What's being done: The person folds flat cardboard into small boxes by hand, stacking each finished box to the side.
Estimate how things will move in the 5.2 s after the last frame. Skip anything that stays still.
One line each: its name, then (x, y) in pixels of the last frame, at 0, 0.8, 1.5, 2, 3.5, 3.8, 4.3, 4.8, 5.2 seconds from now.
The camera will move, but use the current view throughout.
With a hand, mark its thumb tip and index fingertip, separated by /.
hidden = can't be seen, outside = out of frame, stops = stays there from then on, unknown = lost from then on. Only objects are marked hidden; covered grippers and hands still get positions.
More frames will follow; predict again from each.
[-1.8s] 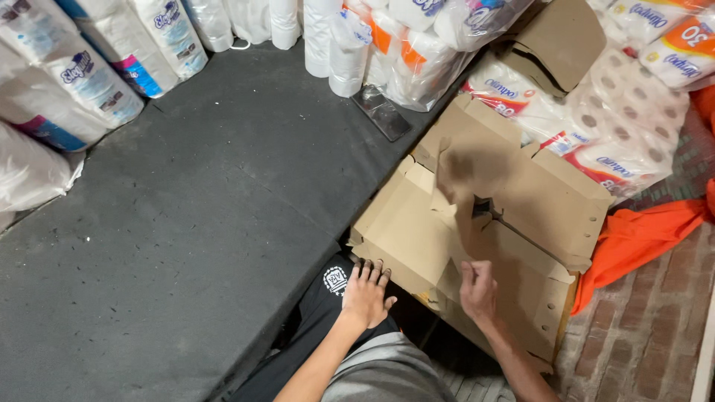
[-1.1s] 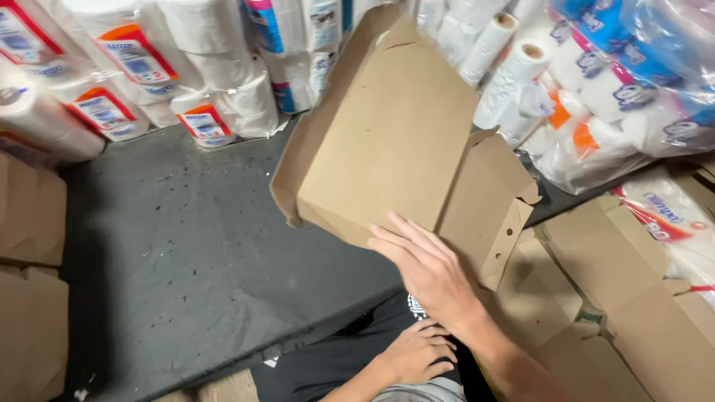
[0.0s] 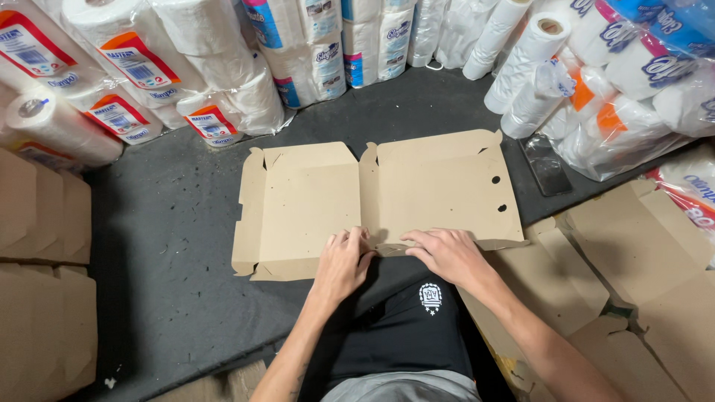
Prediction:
brown cardboard pizza box: (371, 203) (393, 196) (390, 191) (358, 204) (363, 189) (357, 195) (345, 195) (331, 186) (319, 184)
left hand: (372, 256)/(369, 242) (304, 291)/(298, 275) (305, 263)/(305, 253) (283, 253)/(306, 241) (347, 255)/(349, 233) (318, 242)/(324, 237) (321, 250)/(322, 232) (342, 316)/(324, 280) (303, 332)/(322, 289)
right hand: (409, 250)/(408, 242) (386, 258)/(373, 257) (344, 257)/(337, 255) (422, 262)/(420, 266) (455, 254)/(462, 256) (375, 263)/(371, 248) (344, 246)/(344, 245) (376, 219)/(372, 217) (414, 265)/(385, 258)

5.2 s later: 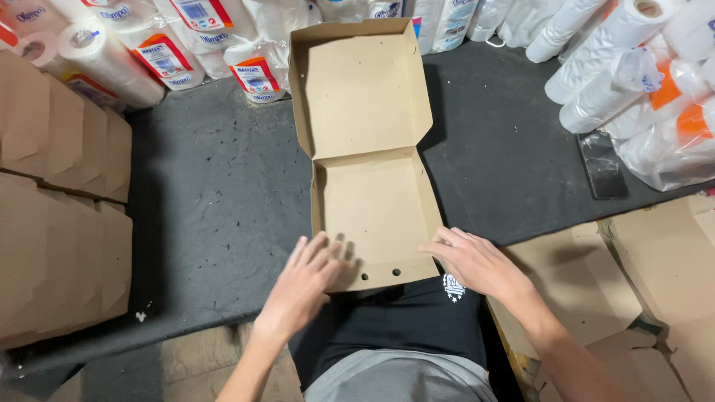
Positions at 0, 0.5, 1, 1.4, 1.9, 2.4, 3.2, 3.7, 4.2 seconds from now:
brown cardboard pizza box: (364, 156) (363, 156) (362, 153) (360, 153) (359, 157) (370, 211) (304, 221) hidden outside
left hand: (330, 302)/(354, 264) (317, 281)/(317, 276) (329, 272)/(324, 260) (331, 269)/(327, 261) (322, 276)/(327, 270) (294, 267)/(298, 248) (311, 304)/(295, 285) unknown
right hand: (450, 253)/(422, 242) (446, 258)/(444, 256) (422, 253)/(425, 252) (421, 245)/(425, 243) (420, 160)/(419, 138) (444, 208)/(433, 193) (371, 275)/(377, 231) unknown

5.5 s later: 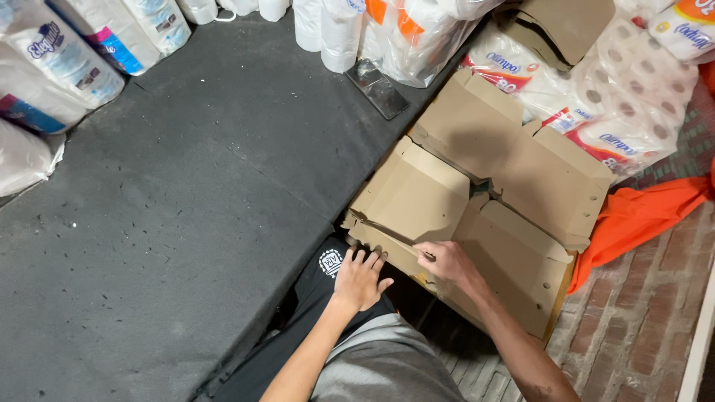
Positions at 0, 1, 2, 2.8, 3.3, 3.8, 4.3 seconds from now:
brown cardboard pizza box: (411, 243) outside (53, 296) (86, 264) (74, 279) (70, 283) (80, 315)
left hand: (394, 280)/(385, 255) (377, 306)/(377, 293) (199, 288)/(198, 281) (227, 305)/(184, 290) (139, 387)/(142, 378) (141, 354)/(144, 344) (85, 379)/(93, 351)
right hand: (421, 258)/(415, 252) (265, 228)/(247, 229) (230, 240)/(233, 240) (237, 228)/(240, 239) (192, 307)/(193, 298) (197, 302)/(199, 297) (277, 274)/(272, 279)

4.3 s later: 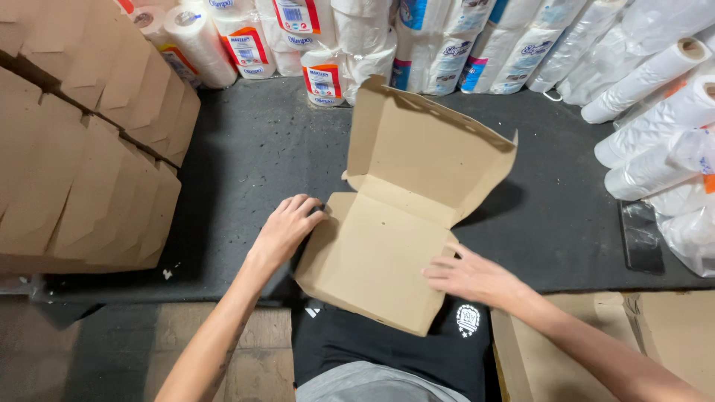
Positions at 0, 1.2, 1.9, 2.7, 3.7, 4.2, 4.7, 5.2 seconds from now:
brown cardboard pizza box: (404, 207) (410, 184) (410, 188) (400, 187) (392, 173) (385, 158) (399, 153) (404, 151)
left hand: (302, 229)/(322, 220) (432, 257)/(409, 242) (348, 232)/(364, 229) (365, 234)/(366, 227) (323, 297)/(334, 280) (376, 267)/(386, 260) (325, 243)/(328, 235) (328, 230)/(329, 229)
right hand: (441, 286)/(433, 285) (480, 289)/(486, 295) (466, 270)/(470, 259) (381, 236)/(389, 238) (445, 207)/(463, 189) (399, 283)/(398, 268) (442, 263)/(446, 265) (433, 262)/(440, 264)

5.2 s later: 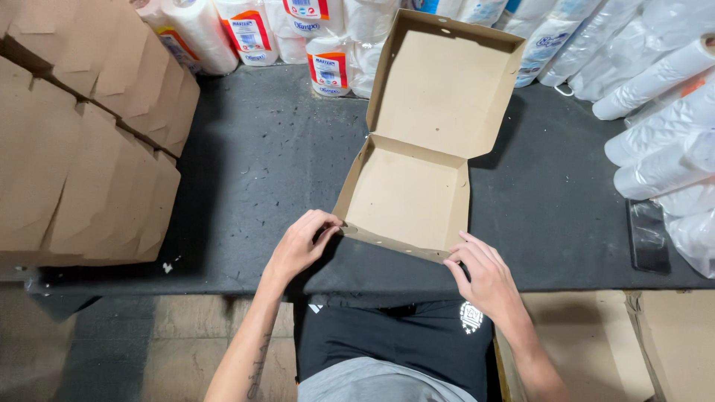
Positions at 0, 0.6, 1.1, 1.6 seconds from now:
left hand: (338, 229)/(340, 228) (356, 234)/(357, 231) (358, 236)/(361, 231) (370, 251)/(369, 246)
right hand: (445, 263)/(453, 265) (438, 257)/(447, 262) (436, 254)/(448, 262) (464, 219)/(471, 217)

